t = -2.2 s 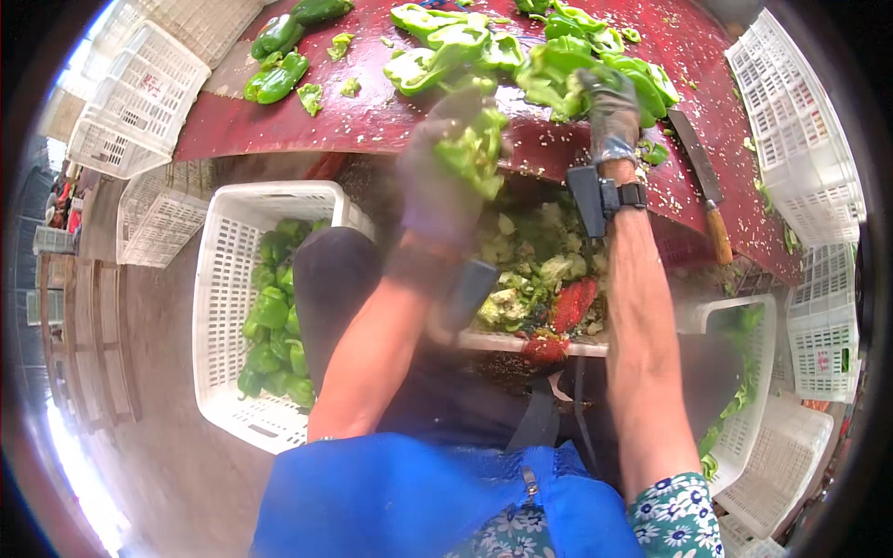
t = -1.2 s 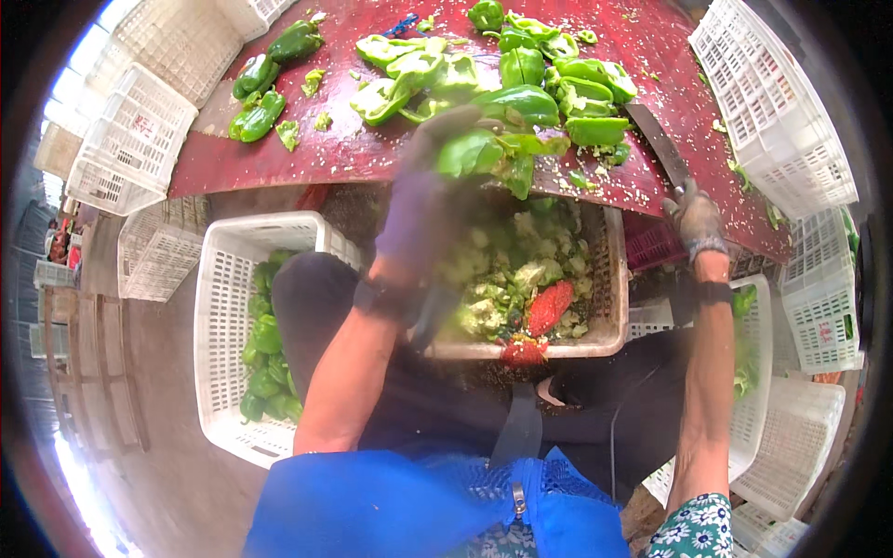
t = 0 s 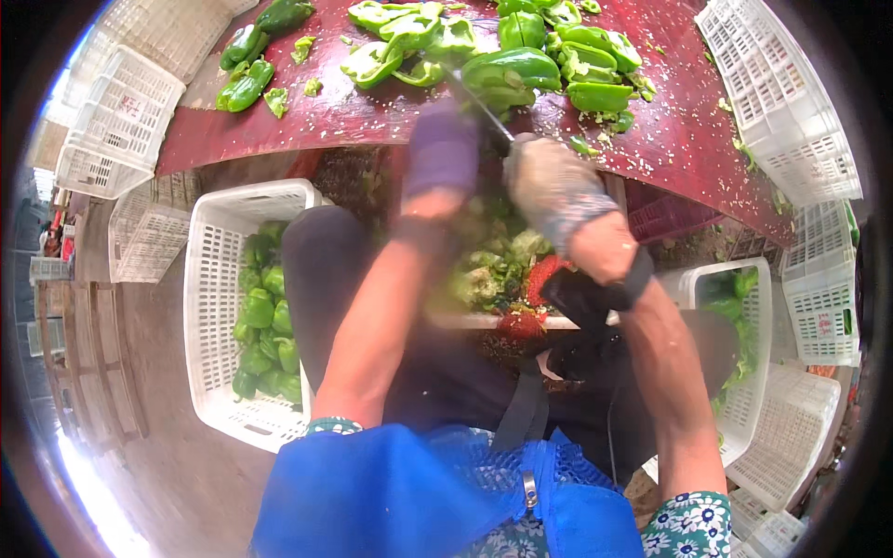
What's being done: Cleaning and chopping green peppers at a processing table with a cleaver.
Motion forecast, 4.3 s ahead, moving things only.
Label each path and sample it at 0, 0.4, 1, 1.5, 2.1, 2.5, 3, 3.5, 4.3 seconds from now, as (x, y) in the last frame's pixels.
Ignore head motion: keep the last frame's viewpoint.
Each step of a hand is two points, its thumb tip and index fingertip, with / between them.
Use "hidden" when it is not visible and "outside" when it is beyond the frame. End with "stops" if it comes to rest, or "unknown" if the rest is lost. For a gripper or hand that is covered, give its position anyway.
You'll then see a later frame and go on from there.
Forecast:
cleaver with wooden handle: (488, 119) (612, 54) (675, 89) stops
split green pepper piece: (491, 92) (433, 116) (518, 129) (513, 135) (530, 136) (529, 146) (554, 181) (626, 240) hidden
hollow green pepper half: (600, 96) (600, 96) (600, 96) (600, 96) (600, 96) (600, 96) (600, 96) (600, 96) (601, 115)
left hand: (471, 114)/(457, 116) (428, 145)/(430, 124) (496, 138)/(502, 105) (487, 133)/(489, 112) (502, 143)/(512, 116) (521, 190)/(525, 173) (532, 217)/(525, 193) (613, 217)/(595, 217) (569, 163)/(581, 171)
right hand: (521, 161)/(532, 168) (615, 120)/(619, 92) (527, 126)/(506, 112) (598, 138)/(569, 125) (556, 160)/(558, 135) (630, 127)/(611, 119) (592, 164)/(581, 159) (657, 230)/(650, 216) (624, 149)/(602, 119)

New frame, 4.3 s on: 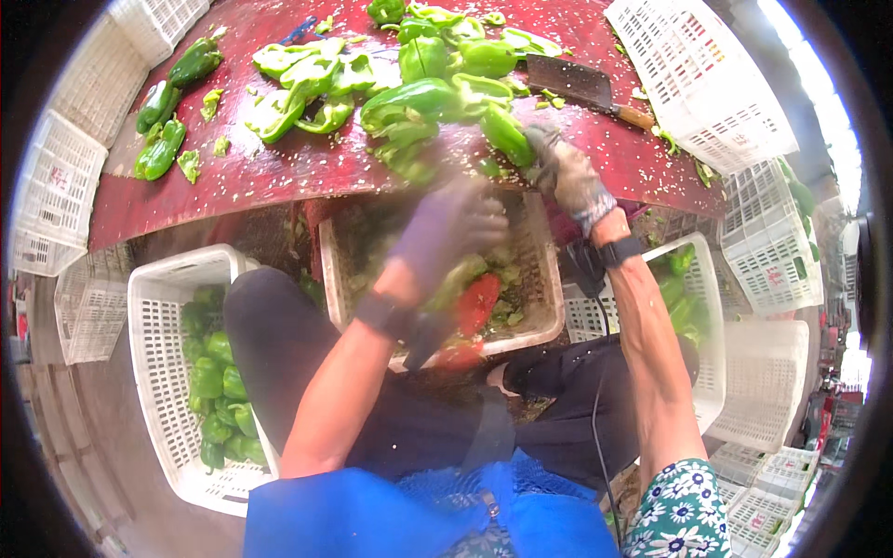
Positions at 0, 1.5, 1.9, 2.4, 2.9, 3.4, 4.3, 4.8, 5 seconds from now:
hollow green pepper half: (508, 135) (434, 237) (456, 219) (565, 251) (689, 295) hidden hidden hidden hidden
large long green pepper: (412, 106) (412, 106) (412, 106) (412, 106) (408, 94) (440, 94) (387, 165) (408, 176) (404, 169)
left hand: (481, 188)/(495, 192) (460, 204)/(466, 184) (490, 228)/(473, 186) (516, 246)/(520, 203) (379, 91)/(388, 76) (392, 53)/(407, 63) (387, 185)/(383, 166) (384, 174)/(390, 165) (393, 180)/(399, 176)
right hand: (537, 161)/(512, 134) (468, 256)/(462, 243) (486, 227)/(472, 206) (573, 248)/(564, 215) (545, 172)/(549, 125) (482, 92)/(488, 81) (428, 193)/(432, 141) (415, 222)/(427, 186) (420, 219)/(426, 178)

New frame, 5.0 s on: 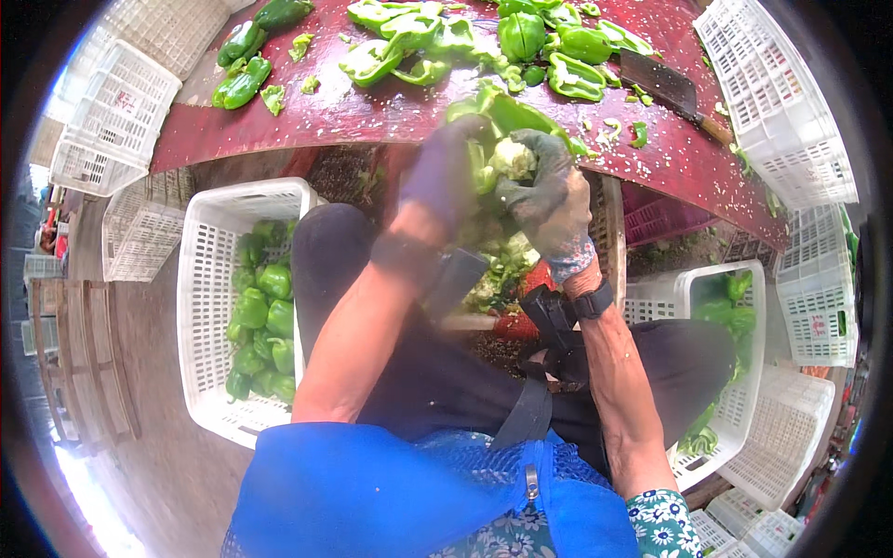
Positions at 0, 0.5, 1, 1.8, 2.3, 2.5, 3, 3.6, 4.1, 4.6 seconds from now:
cleaver with wooden handle: (671, 93) (671, 93) (671, 93) (667, 93) (672, 106) (684, 128) (606, 123) (573, 127) (566, 110) (544, 102)
large long green pepper: (500, 128) (478, 103) (505, 109) (490, 113) (521, 110) (536, 104) (558, 114) (546, 108) (526, 104) (522, 106)
left hand: (482, 141)/(488, 139) (488, 161)/(474, 122) (489, 156)/(482, 126) (482, 126)/(477, 107) (492, 121)/(480, 98) (534, 108)/(476, 79) (537, 121)/(517, 81) (528, 103)/(496, 70) (516, 104)/(477, 83) (510, 108)/(487, 85)
right hand: (504, 183)/(515, 144) (544, 139)/(551, 121) (541, 110)/(554, 97) (698, 128)/(695, 105) (702, 148)/(704, 148) (712, 166)/(717, 159) (628, 198)/(644, 189) (599, 192)/(615, 192) (572, 164)/(591, 174) (550, 145)/(567, 162)

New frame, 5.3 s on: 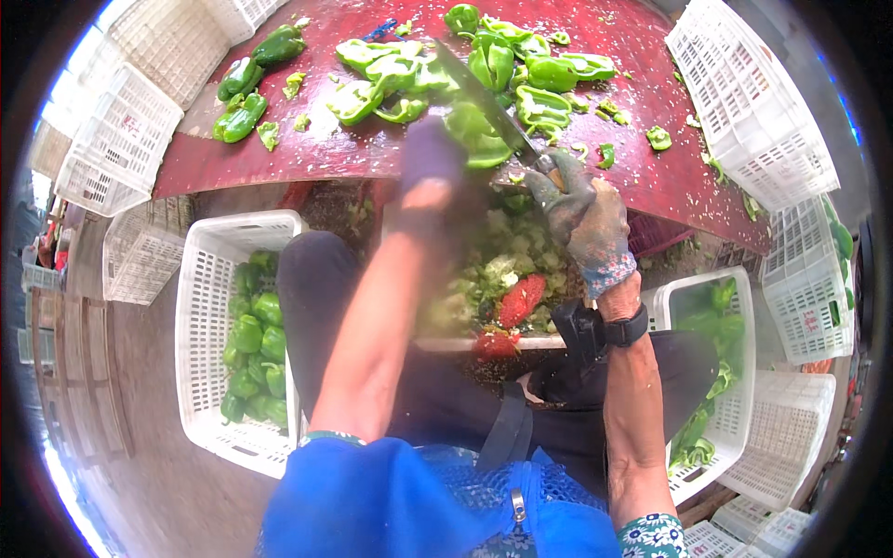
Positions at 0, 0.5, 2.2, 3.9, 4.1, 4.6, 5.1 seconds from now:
cleaver with wooden handle: (500, 119) (504, 133) (545, 148) (536, 136) (636, 131) (662, 121) (660, 133)
left hand: (460, 136)/(443, 133) (460, 115)/(462, 122) (468, 124)/(473, 134) (314, 8)/outside (507, 103)/(556, 57) (564, 195)/(565, 200) (521, 152)/(508, 97)
right hand: (531, 175)/(549, 161) (525, 171)/(541, 180) (764, 322)/(767, 298) (561, 185)/(565, 181) (615, 165)/(617, 160) (663, 139)/(668, 139) (511, 90)/(518, 67)

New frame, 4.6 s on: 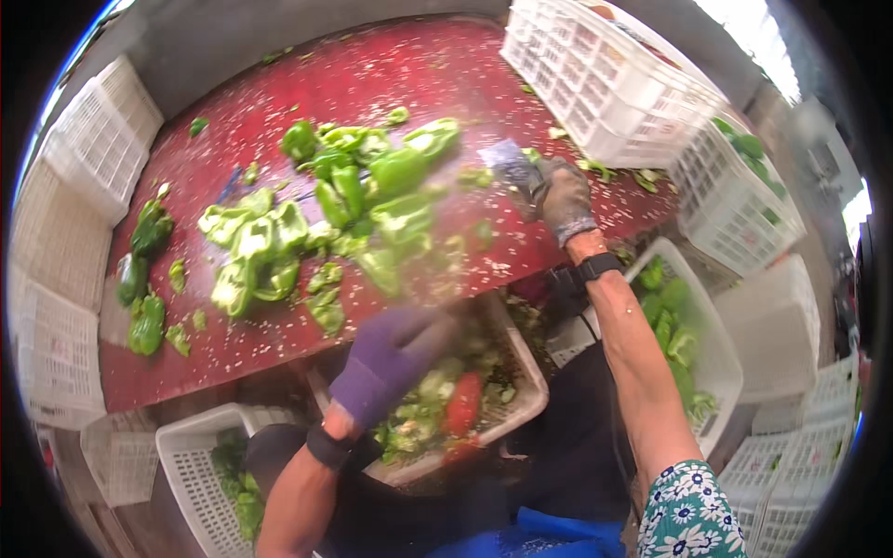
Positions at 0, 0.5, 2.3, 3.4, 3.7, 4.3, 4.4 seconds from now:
cleaver with wooden handle: (516, 170) (519, 186) (528, 180) (348, 317) (374, 300) (419, 271) (468, 229)
blocky green pepper: (342, 197) (342, 197) (305, 301) (351, 294) (362, 284) (382, 264) (405, 254)
left hand: (446, 329)/(450, 326) (394, 277)/(358, 229) (302, 295)/(284, 278) (335, 287)/(318, 277) (326, 276)/(310, 268) (348, 264)/(343, 250) (341, 238)/(331, 223)
right hand: (525, 176)/(530, 171) (361, 210)/(358, 182) (544, 219)/(536, 208) (389, 308)/(396, 295) (373, 330)/(374, 315) (470, 280)/(476, 273) (504, 266)/(501, 245)

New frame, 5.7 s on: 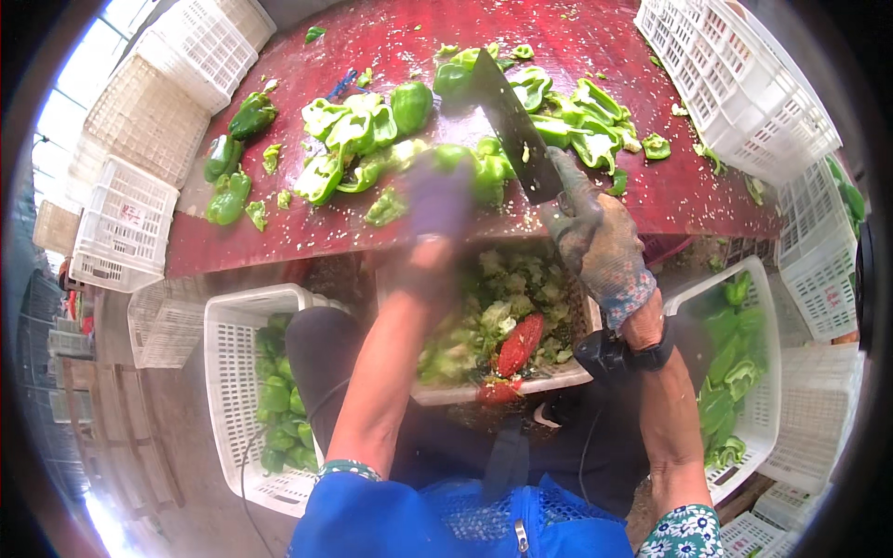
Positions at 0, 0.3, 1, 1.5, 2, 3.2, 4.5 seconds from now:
cleaver with wooden handle: (523, 142) (480, 160) (531, 123) (506, 109) (508, 109) (549, 104) hidden
small round green pepper: (455, 82) (455, 82) (473, 84) (486, 113) (484, 120) hidden hidden
left hand: (465, 174)/(457, 154) (465, 178)/(461, 170) (463, 92)/(455, 91) (481, 121)/(473, 114) (449, 92)/(444, 95) (417, 112)/(416, 97) (365, 168)/(396, 164)
right hand: (547, 209)/(554, 168) (517, 211)/(521, 197) (558, 185)/(565, 175) (532, 145)/(539, 126) (528, 145)/(535, 120) (551, 122)/(557, 98) (404, 225)/(374, 180)

